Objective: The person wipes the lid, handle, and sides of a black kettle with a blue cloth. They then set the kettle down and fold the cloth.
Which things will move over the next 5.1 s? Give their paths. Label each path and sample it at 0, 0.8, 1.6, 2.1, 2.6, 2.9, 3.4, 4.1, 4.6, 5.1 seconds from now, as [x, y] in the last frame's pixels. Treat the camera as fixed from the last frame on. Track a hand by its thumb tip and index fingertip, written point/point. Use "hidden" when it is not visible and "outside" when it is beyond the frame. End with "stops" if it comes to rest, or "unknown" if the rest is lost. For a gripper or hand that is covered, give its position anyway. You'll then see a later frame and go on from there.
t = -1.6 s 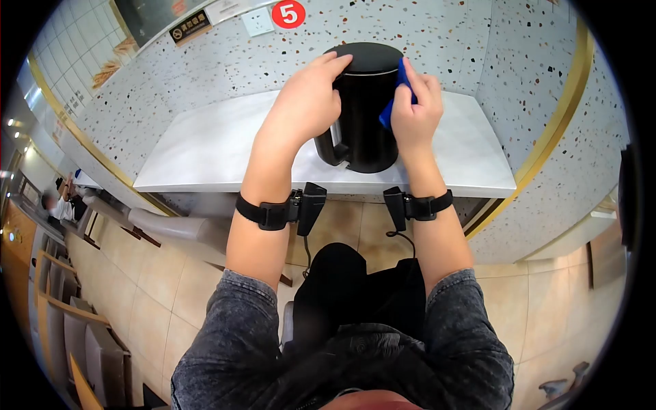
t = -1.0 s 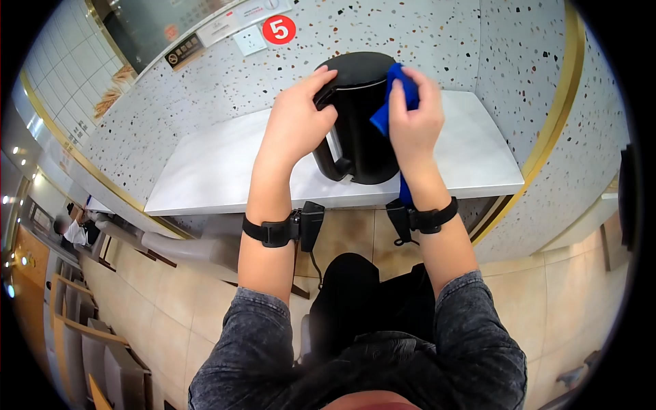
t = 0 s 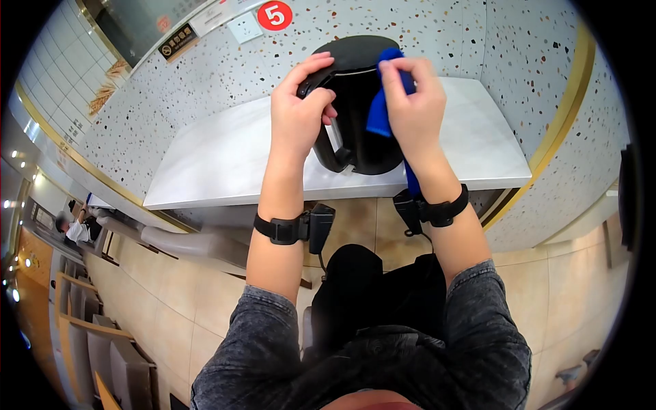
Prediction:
black electric kettle: [361, 108] [362, 107] [358, 103] [361, 101] [366, 100] [364, 105] [353, 104] [359, 112] [354, 117] [347, 122]
blue cloth: [383, 102] [383, 98] [348, 98] [346, 167] [344, 163] [405, 109] [383, 121] [452, 156] [458, 161] [463, 159]
left hand: [327, 92]/[333, 61] [326, 92]/[333, 61] [301, 78]/[329, 61] [303, 76]/[328, 59] [303, 76]/[328, 60] [305, 76]/[327, 61] [302, 77]/[301, 62] [285, 69]/[300, 63] [281, 54]/[292, 64] [296, 38]/[306, 55]
right hand: [383, 65]/[390, 67] [385, 59]/[393, 64] [346, 94]/[346, 65] [337, 113]/[332, 80] [336, 113]/[323, 84] [430, 71]/[424, 38] [356, 54]/[344, 53] [440, 134]/[442, 116] [455, 150]/[462, 150] [460, 168]/[467, 152]

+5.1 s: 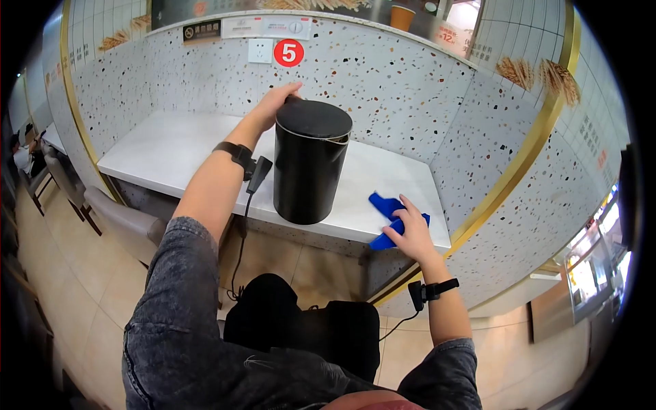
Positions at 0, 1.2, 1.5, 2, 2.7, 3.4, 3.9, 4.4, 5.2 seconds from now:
blue cloth: [393, 219] [288, 103] [288, 125] [298, 116] [385, 118] [287, 113] [393, 179] [370, 169] [355, 150]
left hand: [301, 83]/[301, 99] [293, 84]/[303, 95] [293, 85]/[300, 96] [300, 88]/[305, 95] [290, 86]/[297, 100] [290, 89]/[295, 101] [288, 86]/[293, 100] [285, 86]/[288, 108] [284, 86]/[288, 109]
right hand: [388, 226]/[397, 215] [311, 103]/[301, 101] [321, 112]/[309, 112] [292, 103]/[295, 103] [385, 102]/[394, 106] [294, 107]/[301, 105] [405, 145]/[411, 145] [381, 163]/[388, 142] [357, 141]/[368, 134]

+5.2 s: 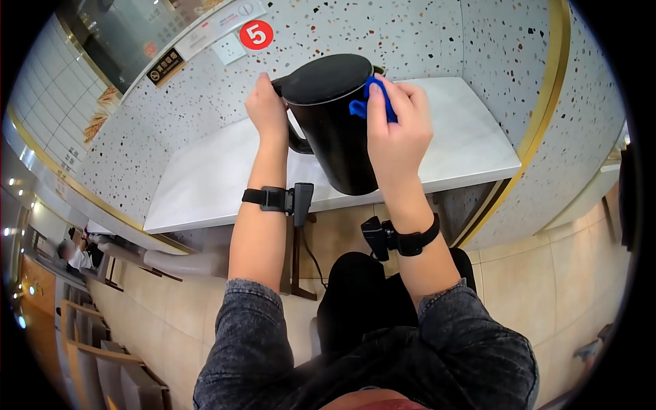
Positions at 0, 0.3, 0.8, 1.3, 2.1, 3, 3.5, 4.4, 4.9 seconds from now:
black electric kettle: [340, 126] [335, 125] [328, 122] [338, 126] [335, 124] [333, 128] [326, 133] [337, 126] [340, 127]
blue cloth: [373, 100] [354, 111] [352, 97] [369, 95] [407, 151] [372, 108] [371, 160] [375, 125] [371, 160]
left hand: [260, 71]/[280, 91] [260, 71]/[280, 91] [259, 71]/[276, 90] [258, 72]/[278, 89] [288, 50]/[304, 62] [315, 123]/[302, 75] [318, 116]/[298, 78] [330, 73]/[327, 60] [332, 68]/[327, 64]
right hand: [370, 89]/[379, 76] [351, 113]/[352, 92] [339, 107]/[336, 84] [366, 96]/[367, 76] [417, 142]/[409, 129] [378, 104]/[376, 75] [376, 150]/[380, 156] [372, 125]/[375, 103] [376, 172]/[381, 134]

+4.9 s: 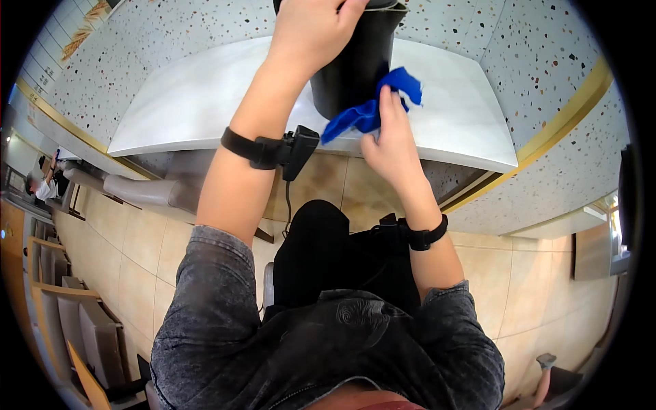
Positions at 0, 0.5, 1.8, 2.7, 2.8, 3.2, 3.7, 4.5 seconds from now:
black electric kettle: [354, 57] [364, 49] [365, 59] [363, 63] [364, 64] [375, 56] [363, 58] [360, 57]
blue cloth: [373, 106] [435, 83] [386, 34] [396, 42] [390, 51] [396, 119] [398, 59] [416, 114]
left hand: outside [440, 12]/outside outside/[319, 17] outside/[323, 9] outside/[325, 13] outside/[301, 15] outside/[323, 5] outside
right hand: [376, 121]/[392, 82] [417, 76]/[433, 71] [397, 16]/[428, 14] [405, 30]/[421, 24] [400, 42]/[420, 34] [414, 97]/[423, 97] [441, 47]/[439, 32] [451, 96]/[442, 104]

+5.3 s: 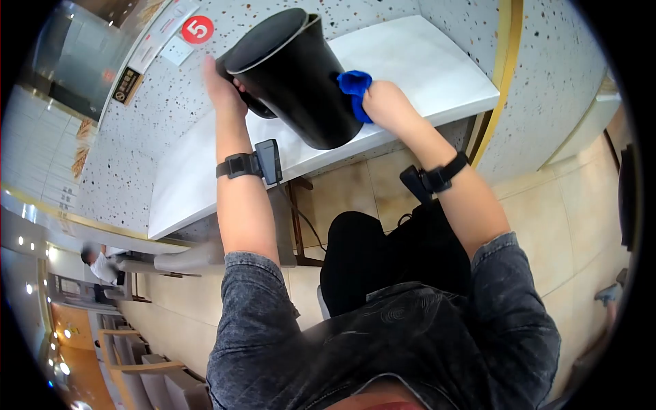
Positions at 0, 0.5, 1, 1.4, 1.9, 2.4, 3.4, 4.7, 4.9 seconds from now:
black electric kettle: [298, 82] [291, 74] [269, 75] [262, 81] [267, 92] [288, 80] [304, 77] [310, 66] [306, 63]
blue cloth: [356, 92] [342, 102] [334, 90] [356, 111] [410, 117] [342, 93] [424, 47] [369, 77] [361, 57]
left hand: [206, 54]/[231, 63] [217, 62]/[237, 78] [239, 65]/[267, 75] [273, 49]/[288, 63] [242, 62]/[249, 72] [257, 22]/[260, 19] [280, 7]/[274, 26] outside/[288, 22] [284, 0]/[284, 24]
right hand: [364, 88]/[368, 97] [343, 73]/[343, 68] [322, 106]/[330, 84] [349, 84]/[356, 89] [426, 58]/[394, 64] [350, 21]/[311, 42] [448, 2]/[409, 5] [349, 90]/[354, 78] [345, 75]/[344, 60]

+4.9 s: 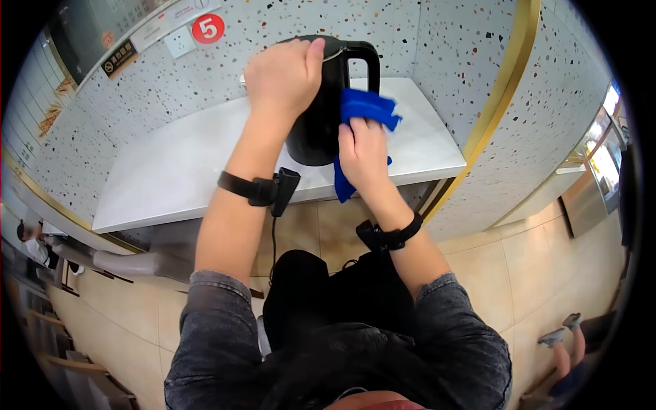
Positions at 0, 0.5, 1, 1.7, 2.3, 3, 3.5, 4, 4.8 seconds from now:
blue cloth: [362, 113] [343, 135] [344, 135] [336, 109] [331, 116] [329, 95] [369, 97] [372, 86] [366, 82]
left hand: [320, 39]/[306, 60] [319, 38]/[307, 55] [315, 39]/[306, 58] [303, 37]/[307, 50] [297, 38]/[307, 49] [278, 23]/[303, 48] [271, 26]/[303, 50] [280, 38]/[302, 50] [286, 47]/[302, 51]
right hand: [343, 125]/[345, 111] [347, 107]/[343, 107] [350, 112]/[346, 117] [334, 71]/[332, 73] [332, 78]/[333, 76] [286, 90]/[290, 92] [402, 64]/[395, 47] [343, 51]/[341, 35] [348, 46]/[346, 34]

